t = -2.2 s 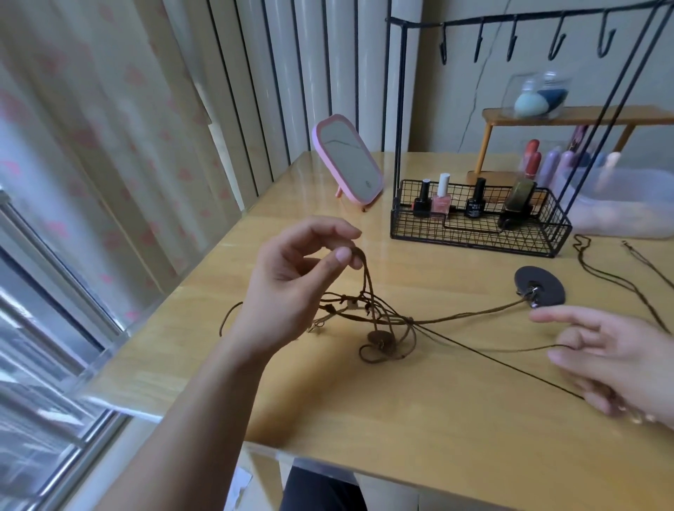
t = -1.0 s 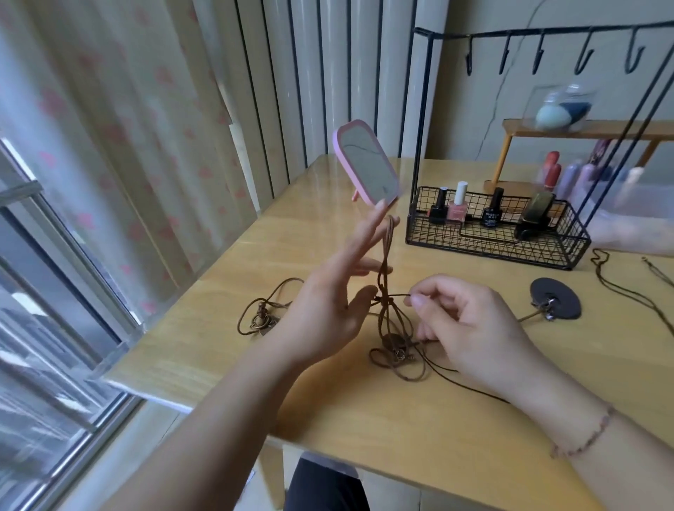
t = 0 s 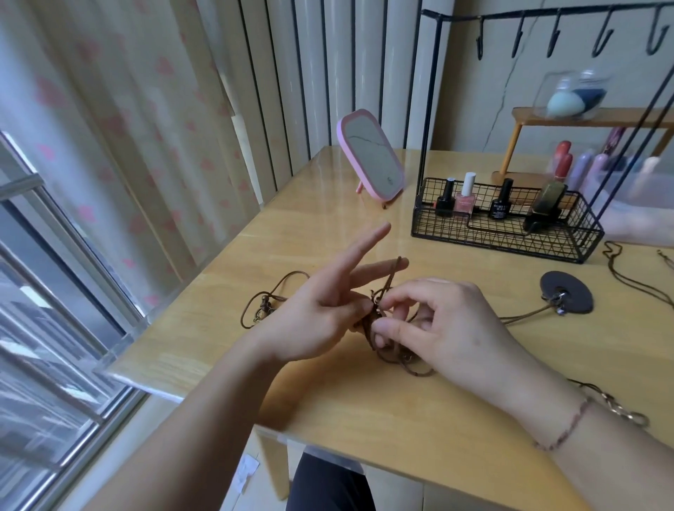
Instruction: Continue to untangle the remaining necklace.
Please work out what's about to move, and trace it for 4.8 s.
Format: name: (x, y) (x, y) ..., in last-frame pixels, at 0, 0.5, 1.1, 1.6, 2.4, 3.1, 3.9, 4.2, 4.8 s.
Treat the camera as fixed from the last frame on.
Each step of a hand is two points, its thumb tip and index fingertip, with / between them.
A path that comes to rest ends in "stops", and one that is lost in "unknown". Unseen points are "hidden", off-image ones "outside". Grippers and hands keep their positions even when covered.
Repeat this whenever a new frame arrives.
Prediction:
tangled bunch of cord necklaces with pendants: (379, 316) (417, 322) (438, 326) (436, 309) (443, 302) (427, 337) (400, 347) (404, 347) (409, 347)
left hand: (360, 304)/(384, 232) (358, 287)/(369, 264) (291, 268)/(300, 278) (186, 207)/(194, 212) (441, 311)/(428, 290) (325, 323)/(304, 320) (369, 352)/(378, 346) (361, 357)/(367, 354) (384, 376)/(383, 373)
right hand: (372, 325)/(378, 316) (423, 280)/(426, 287) (458, 287)/(461, 302) (474, 278)/(472, 289) (468, 320)/(486, 330) (548, 379)/(565, 396) (390, 371)/(424, 353) (425, 330)/(441, 337) (413, 459)/(445, 439)

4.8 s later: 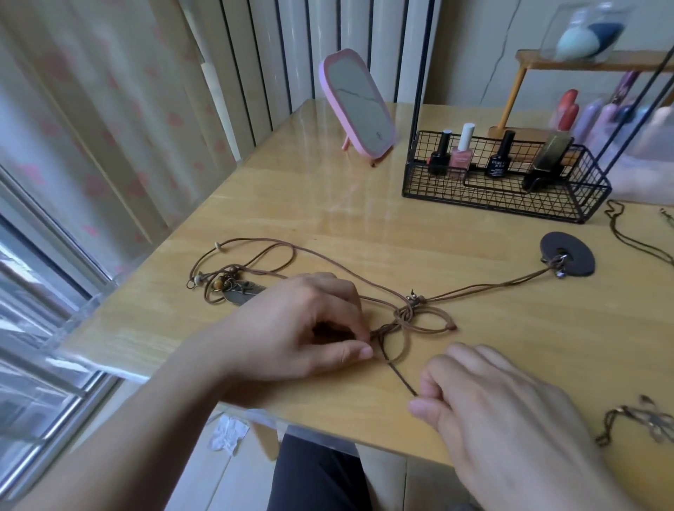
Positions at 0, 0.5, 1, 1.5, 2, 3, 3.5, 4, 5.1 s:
tangled bunch of cord necklaces with pendants: (400, 316) (386, 321) (385, 314) (368, 326) (392, 282) (418, 277) (430, 279) (412, 254) (426, 274)
left hand: (373, 348)/(371, 345) (377, 347)/(366, 338) (359, 325)/(368, 310) (367, 337)/(376, 309) (374, 344)/(376, 303) (397, 399)/(399, 252) (441, 379)/(424, 271) (383, 314)/(370, 218) (417, 266)/(422, 265)
right hand: (404, 436)/(439, 416) (396, 339)/(386, 340) (406, 368)/(405, 365) (387, 354)/(365, 346) (404, 238)/(405, 248) (397, 152)/(464, 238) (539, 3)/(475, 167) (655, 298)/(584, 250) (438, 263)/(440, 274)

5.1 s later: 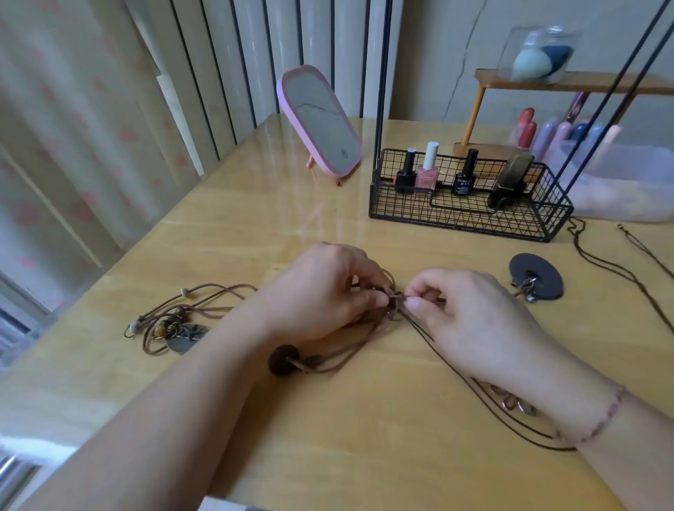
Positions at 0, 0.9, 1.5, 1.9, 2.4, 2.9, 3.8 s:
tangled bunch of cord necklaces with pendants: (394, 306) (387, 302) (383, 302) (393, 320) (379, 342) (392, 338) hidden
left hand: (385, 297)/(390, 295) (297, 183)/(301, 191) (246, 173)/(247, 183) (270, 198)/(270, 205) (334, 301)/(303, 308) (313, 150)/(309, 188) unknown
right hand: (406, 294)/(409, 305) (419, 304)/(425, 316) (425, 331)/(433, 322) (434, 325)/(425, 332) unknown

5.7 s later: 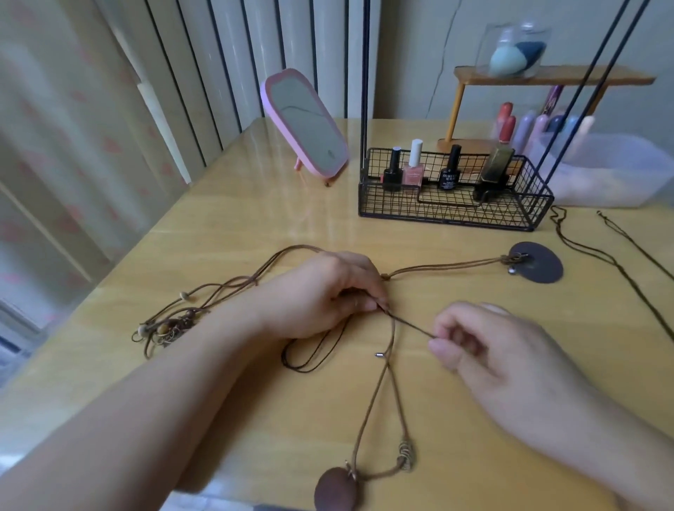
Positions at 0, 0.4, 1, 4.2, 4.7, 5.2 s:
tangled bunch of cord necklaces with pendants: (381, 300) (382, 284) (363, 286) (360, 277) (352, 278) hidden
left hand: (372, 299)/(384, 302) (378, 263)/(381, 279) (358, 219)/(366, 234) (344, 248)/(360, 202) (320, 257)/(361, 236) unknown
right hand: (428, 338)/(440, 350) (412, 350)/(421, 346) (352, 396)/(365, 409) (393, 314)/(410, 328) (549, 286)/(502, 304) unknown

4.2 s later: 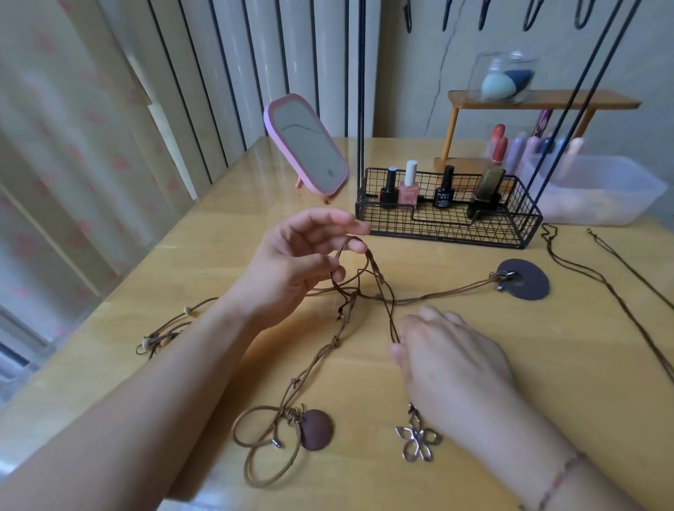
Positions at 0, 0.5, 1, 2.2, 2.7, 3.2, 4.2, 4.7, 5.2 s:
tangled bunch of cord necklaces with pendants: (353, 295) (344, 296) hidden hidden hidden hidden (367, 303) hidden hidden
left hand: (339, 266)/(353, 224) (317, 274)/(355, 255) unknown
right hand: (385, 330)/(401, 344) (512, 309)/(484, 323) unknown

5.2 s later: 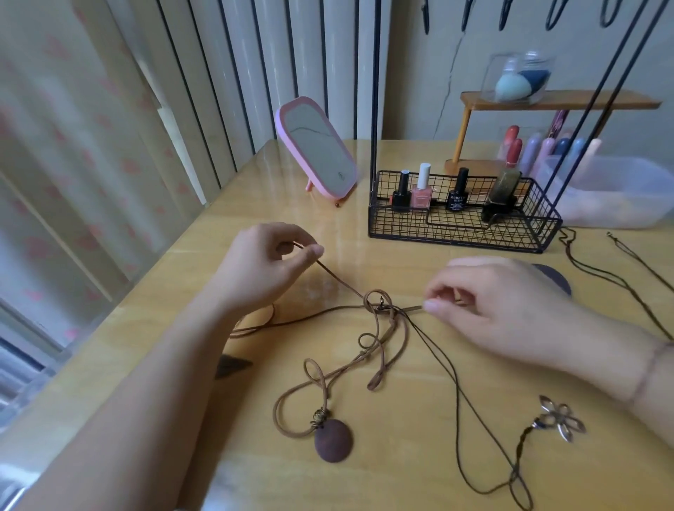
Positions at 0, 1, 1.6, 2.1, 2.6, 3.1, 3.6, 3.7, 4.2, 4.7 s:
tangled bunch of cord necklaces with pendants: hidden (384, 275) (373, 277) (373, 274) (358, 263) (347, 263) (352, 244) (350, 237) (352, 227) (363, 224)

